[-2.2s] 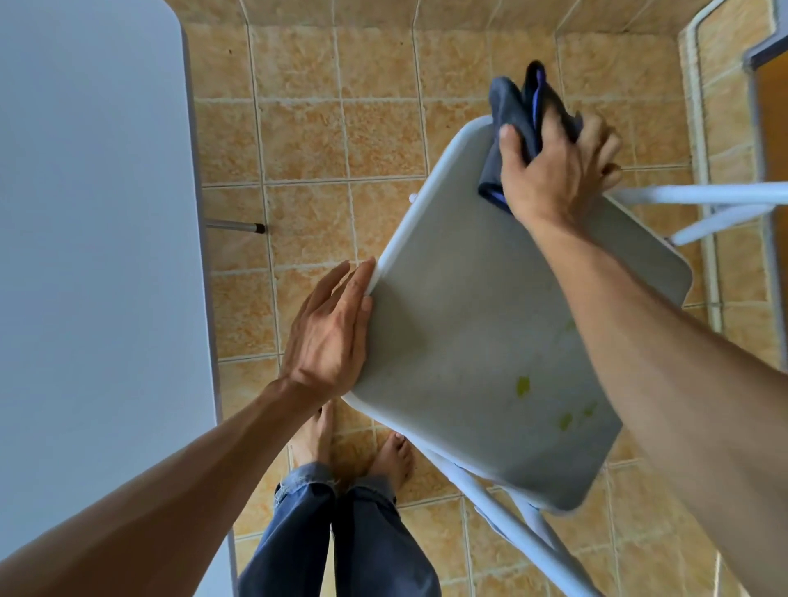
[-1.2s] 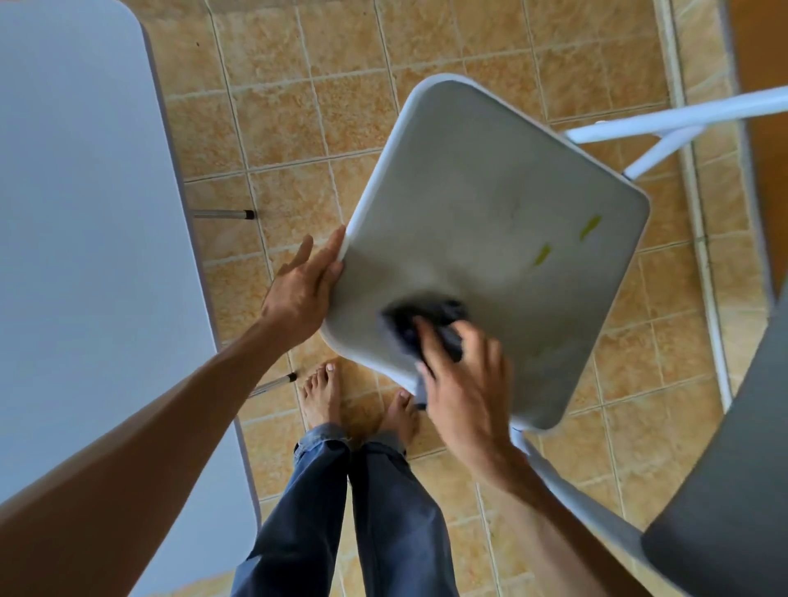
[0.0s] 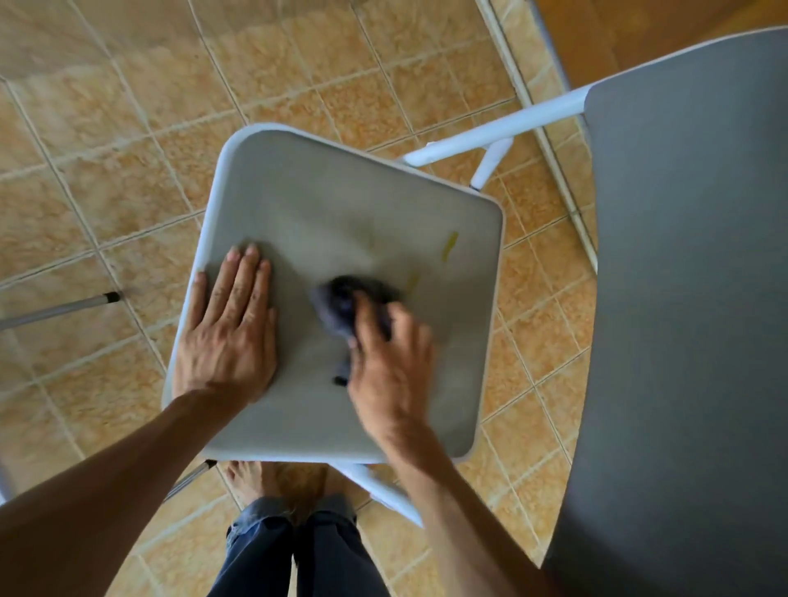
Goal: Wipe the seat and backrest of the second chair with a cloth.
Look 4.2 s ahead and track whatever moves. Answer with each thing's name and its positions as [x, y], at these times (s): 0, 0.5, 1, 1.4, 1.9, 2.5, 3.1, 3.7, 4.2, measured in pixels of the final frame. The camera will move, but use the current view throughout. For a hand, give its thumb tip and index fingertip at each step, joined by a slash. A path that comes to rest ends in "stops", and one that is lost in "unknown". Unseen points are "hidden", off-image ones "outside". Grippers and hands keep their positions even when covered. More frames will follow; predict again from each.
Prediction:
dark gray and blue cloth: [351, 310] [308, 268] [321, 188] [498, 227] [296, 181] [207, 156] [312, 201] [415, 267] [447, 291]
left hand: [267, 307]/[254, 259] [267, 308]/[254, 259] [266, 310]/[252, 260] [269, 307]/[255, 258] [267, 310]/[253, 261] [266, 307]/[256, 263] [265, 311]/[254, 263] [190, 387]/[176, 331] [193, 382]/[178, 328]
right hand: [359, 339]/[371, 296] [308, 290]/[315, 247] [312, 214]/[333, 181] [500, 227]/[525, 221] [306, 211]/[310, 170] [218, 191]/[195, 139] [303, 208]/[324, 177] [418, 267]/[448, 253] [437, 303]/[467, 275]

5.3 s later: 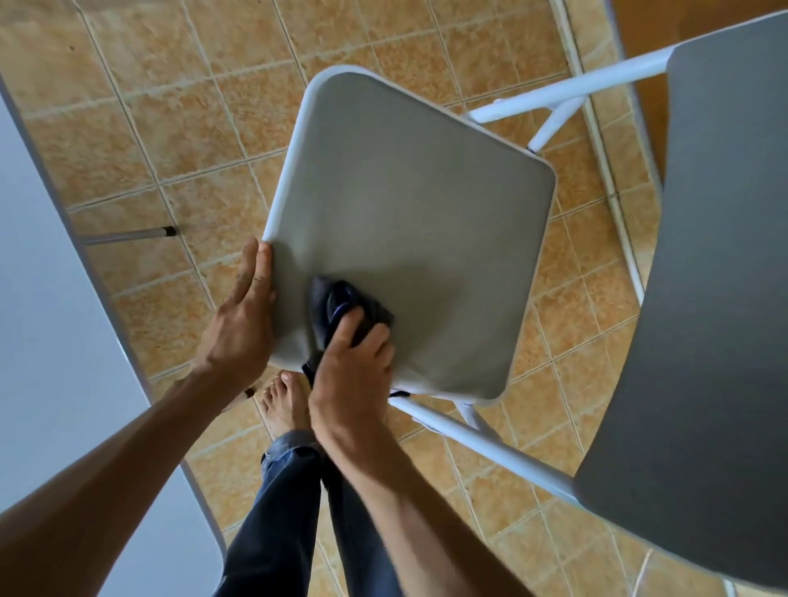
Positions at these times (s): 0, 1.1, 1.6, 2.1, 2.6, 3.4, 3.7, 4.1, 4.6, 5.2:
dark gray and blue cloth: [342, 316] [277, 229] [255, 248] [237, 308] [347, 97] [243, 301] [436, 281] [358, 271] [418, 174] [515, 249]
left hand: [271, 297]/[263, 242] [255, 329]/[240, 309] [250, 329]/[255, 315] [246, 335]/[270, 332] [246, 326]/[234, 298] [246, 338]/[255, 321] [250, 326]/[222, 285] [325, 275]/[315, 220] stops
right hand: [306, 374]/[356, 322] [298, 251]/[273, 203] [276, 259]/[241, 219] [261, 336]/[237, 279] [340, 112]/[362, 62] [256, 331]/[264, 271] [439, 294]/[461, 258] [358, 296]/[356, 239] [409, 189]/[442, 161] [513, 252]/[547, 251]

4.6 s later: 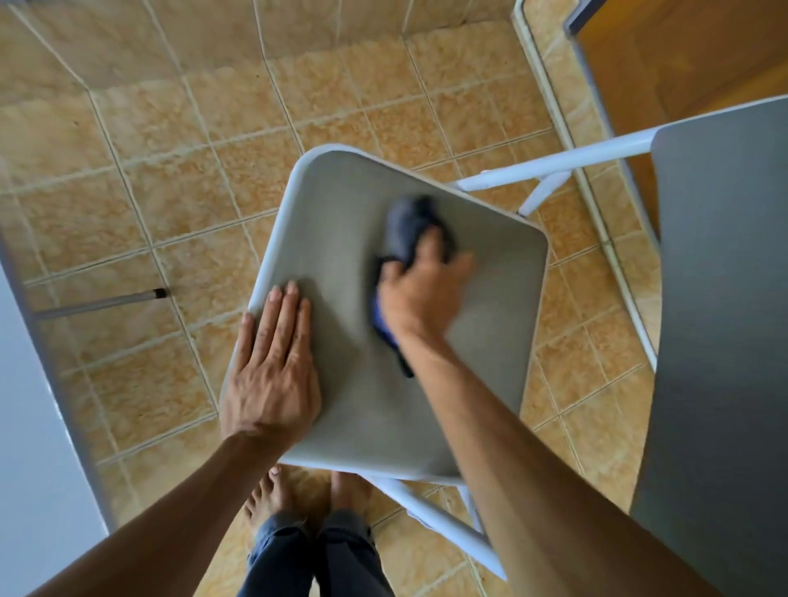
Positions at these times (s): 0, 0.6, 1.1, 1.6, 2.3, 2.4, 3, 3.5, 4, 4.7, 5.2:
dark gray and blue cloth: [406, 246] [511, 315] [612, 378] outside outside outside outside outside outside outside [748, 143]
left hand: [304, 353]/[295, 300] [309, 354]/[298, 301] [354, 364]/[351, 315] outside/[721, 524] outside/[673, 586] outside/[672, 585] outside/[656, 576] outside/[663, 567] [681, 593]/[600, 550] outside/[672, 541] outside/[653, 537]
right hand: [397, 261]/[430, 232] [509, 320]/[545, 316] [623, 414]/[639, 339] outside outside outside outside outside outside outside outside/[746, 123]

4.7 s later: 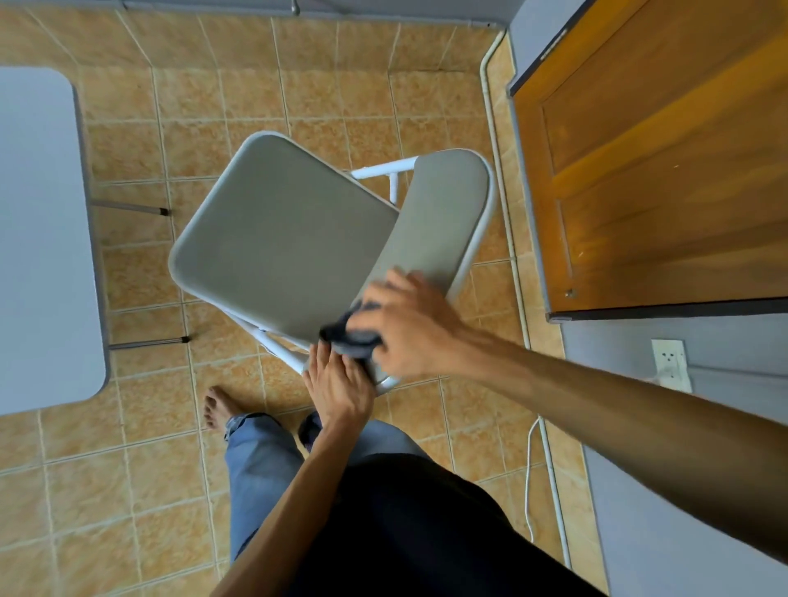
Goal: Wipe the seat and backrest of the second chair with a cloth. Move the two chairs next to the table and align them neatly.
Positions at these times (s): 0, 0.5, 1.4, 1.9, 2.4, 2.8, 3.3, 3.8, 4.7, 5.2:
dark gray and blue cloth: [352, 334] [410, 164] [360, 351] [213, 313] [61, 321] [59, 327] [71, 299] [10, 297] [25, 309] [25, 309]
left hand: [343, 351]/[338, 332] [338, 347]/[330, 329] [328, 372]/[338, 358] [87, 302]/[81, 303] outside outside outside outside [383, 329]/[365, 295] [433, 359]/[391, 313]
right hand: [380, 348]/[364, 332] [418, 173]/[418, 155] [373, 380]/[348, 361] [122, 276]/[121, 317] outside outside [47, 308]/[68, 311] [57, 306]/[73, 278] [415, 290]/[418, 262] [422, 263]/[431, 263]

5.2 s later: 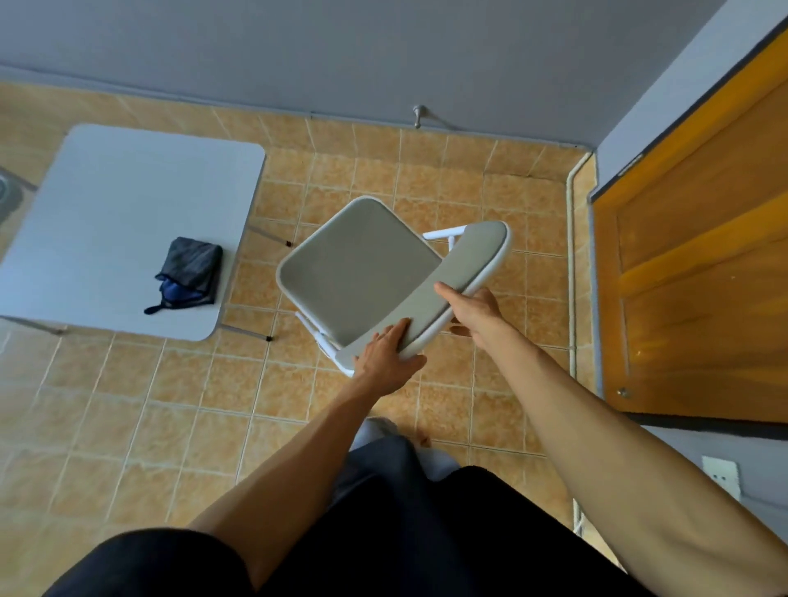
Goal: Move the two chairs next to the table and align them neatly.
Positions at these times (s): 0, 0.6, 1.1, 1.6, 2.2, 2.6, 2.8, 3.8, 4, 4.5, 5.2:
gray padded folding chair: [369, 273] [350, 261] [323, 259] [321, 261] [318, 257] stops
left hand: [427, 358]/[406, 318] [414, 327]/[402, 293] [421, 282]/[394, 256] [413, 282]/[392, 250] [407, 281]/[386, 245] [406, 278]/[388, 243] [406, 275]/[389, 240] [402, 279]/[386, 242] [395, 286]/[379, 249] [402, 277]/[385, 240] [406, 278]/[387, 240]
right hand: [435, 284]/[448, 291] [419, 268]/[430, 258] [405, 224]/[406, 214] [404, 219]/[408, 210] [398, 216]/[402, 206] [403, 215]/[404, 204] [398, 213]/[403, 203] [396, 213]/[399, 205] [391, 221]/[401, 210] [397, 213]/[401, 206] [396, 214]/[401, 204]

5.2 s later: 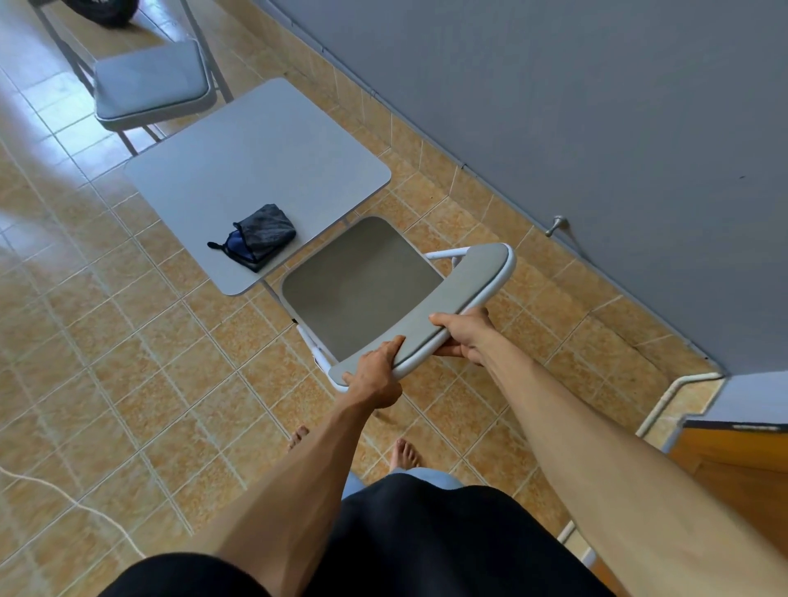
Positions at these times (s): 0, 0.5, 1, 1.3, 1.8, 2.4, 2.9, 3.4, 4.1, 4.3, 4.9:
gray padded folding chair: [366, 288] [379, 279] stops
gray padded folding chair: [151, 81] [151, 81] [151, 81] [151, 81] [151, 81] [151, 81] [151, 81] [151, 81] [159, 88] [165, 94] [172, 100]
left hand: [390, 385]/[403, 336] [360, 382]/[364, 346] [168, 318]/[193, 288] [41, 277]/[71, 246] outside outside outside outside outside outside outside
right hand: [428, 319]/[445, 311] [433, 323]/[474, 313] [247, 299]/[273, 265] [119, 264]/[140, 243] outside/[12, 148] outside outside outside outside outside outside

